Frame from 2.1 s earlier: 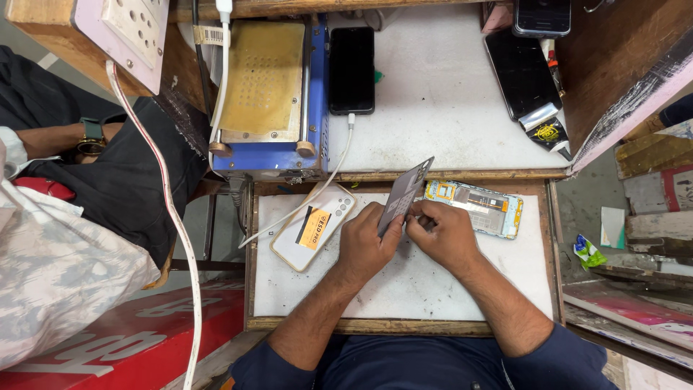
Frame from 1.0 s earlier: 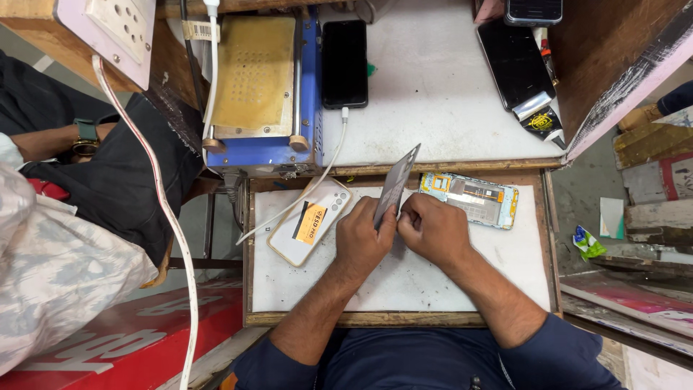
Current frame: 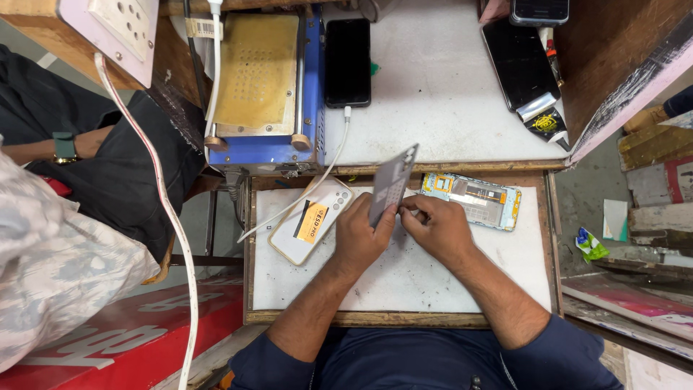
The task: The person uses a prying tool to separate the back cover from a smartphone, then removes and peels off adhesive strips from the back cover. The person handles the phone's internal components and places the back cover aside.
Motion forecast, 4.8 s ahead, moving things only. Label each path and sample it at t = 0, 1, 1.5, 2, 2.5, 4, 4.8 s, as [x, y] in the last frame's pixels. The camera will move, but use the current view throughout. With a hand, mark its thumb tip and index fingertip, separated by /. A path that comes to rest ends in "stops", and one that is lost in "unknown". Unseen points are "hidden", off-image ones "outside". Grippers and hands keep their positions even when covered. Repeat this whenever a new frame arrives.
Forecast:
gray phone back cover: [392, 185] [397, 188] [395, 188] [360, 172] [379, 181] [384, 176] [378, 176]
left hand: [393, 206]/[385, 203] [393, 209]/[383, 210] [392, 208]/[383, 209] [372, 197]/[368, 190] [385, 206]/[382, 195] stops
right hand: [403, 212]/[403, 203] [406, 213]/[404, 205] [406, 210]/[407, 206] [422, 204]/[415, 212] [399, 214]/[399, 207] [403, 210]/[407, 207] [398, 212]/[397, 204]

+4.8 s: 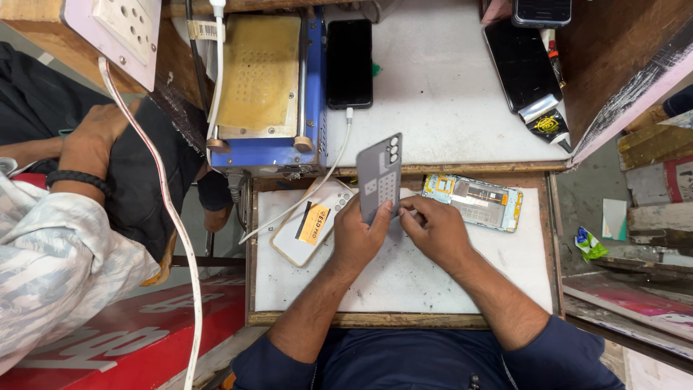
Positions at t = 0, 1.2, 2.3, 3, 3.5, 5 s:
gray phone back cover: [380, 178] [366, 182] [375, 180] [370, 182] [377, 175] [313, 229]
opened smartphone with exposed internals: [472, 203] [472, 203] [472, 203] [472, 203] [472, 203] [466, 218]
left hand: [387, 204]/[385, 196] [389, 205]/[389, 199] [393, 205]/[394, 200] [391, 205]/[394, 202] [385, 208]/[374, 183] [293, 234]/[278, 219]
right hand: [400, 214]/[399, 206] [408, 209]/[404, 209] [403, 213]/[398, 214] [405, 213]/[398, 212] [405, 210]/[400, 213] [473, 243]/[482, 191]

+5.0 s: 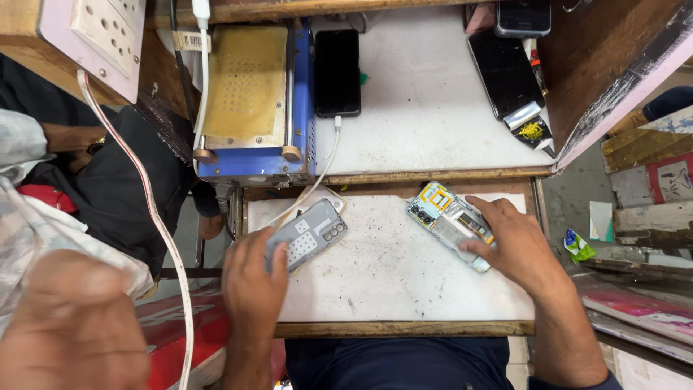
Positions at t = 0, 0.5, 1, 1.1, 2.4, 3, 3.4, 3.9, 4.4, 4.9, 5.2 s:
opened smartphone with exposed internals: [455, 224] [404, 218] [394, 217] [397, 217] [401, 222] [400, 222] [402, 222] [394, 217] [404, 219] [392, 214] [394, 219]
left hand: [283, 244]/[267, 229] [395, 236]/[399, 222] [381, 226]/[386, 209] [381, 225]/[385, 207] [383, 232]/[383, 210] [381, 232]/[381, 210] [382, 234]/[381, 212] [378, 232]/[374, 210] [394, 241]/[388, 221] [386, 235]/[378, 217] [389, 235]/[384, 218]
right hand: [463, 249]/[470, 198] [422, 225]/[408, 208] [414, 233]/[403, 214] [418, 226]/[403, 216] [422, 223]/[407, 216] [418, 232]/[407, 214] [420, 230]/[407, 215] [418, 227]/[414, 210] [416, 227]/[421, 229] [497, 215]/[488, 223] [481, 211]/[477, 197]

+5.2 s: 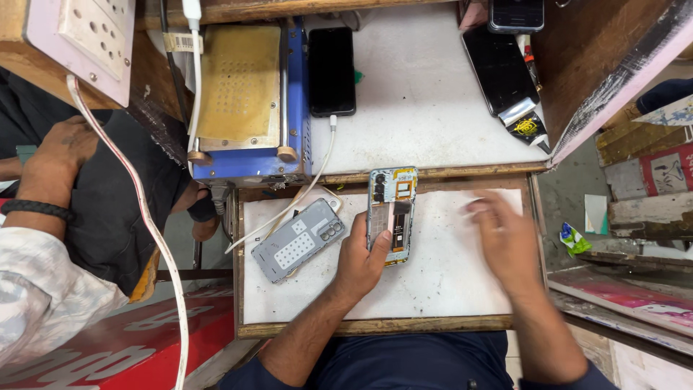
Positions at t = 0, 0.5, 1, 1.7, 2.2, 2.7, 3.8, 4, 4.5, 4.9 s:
opened smartphone with exposed internals: [391, 217] [380, 214] [378, 214] [377, 212] [380, 212] [382, 213] [376, 211] [374, 209] stops
left hand: [386, 232]/[381, 216] [376, 230]/[374, 214] [375, 229]/[372, 214] [375, 226]/[372, 214] [376, 226]/[374, 212] [378, 228]/[376, 216] [373, 225]/[370, 210] [371, 224]/[368, 210] stops
right hand: [477, 207]/[473, 193] [402, 222]/[396, 213] [400, 223]/[390, 212] [402, 240]/[391, 204] [403, 234]/[393, 203] [403, 225]/[395, 207] [400, 241]/[394, 197] [403, 253]/[394, 195] [400, 247]/[390, 196] [398, 246]/[389, 198]

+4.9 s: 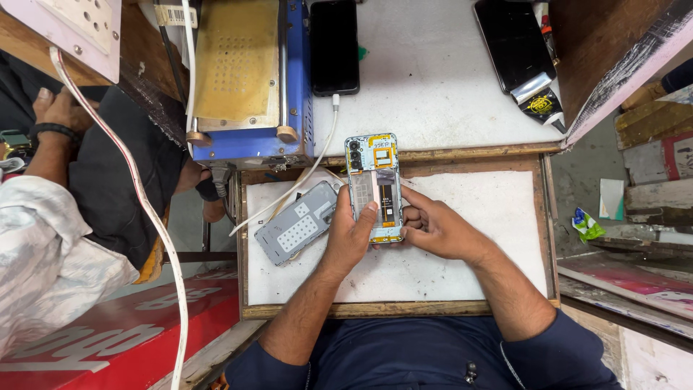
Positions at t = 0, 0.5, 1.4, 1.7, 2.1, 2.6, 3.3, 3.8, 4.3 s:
right hand: [402, 230]/[394, 181] [400, 208]/[392, 179] [397, 217]/[390, 182] [398, 211]/[390, 189] [399, 224]/[391, 183] [400, 215]/[393, 188] [399, 233]/[392, 185] [400, 226]/[390, 190] [399, 234]/[389, 189]

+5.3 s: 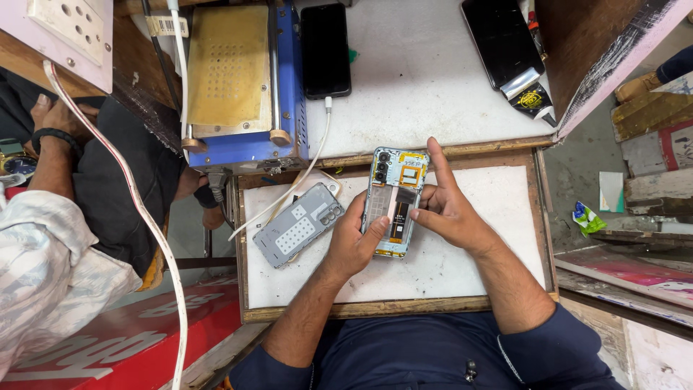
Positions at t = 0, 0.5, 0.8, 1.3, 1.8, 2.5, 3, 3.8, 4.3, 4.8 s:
opened smartphone with exposed internals: [393, 203] [398, 206] [396, 206] [397, 206] [401, 207] [406, 211] [404, 210] stops
right hand: [415, 213]/[433, 145] [425, 190]/[430, 150] [422, 199]/[427, 149] [427, 193]/[427, 152] [431, 186]/[428, 156] [439, 182]/[431, 156] [435, 189]/[429, 159] [429, 191]/[424, 158] [432, 190]/[425, 157] [436, 182]/[428, 158]

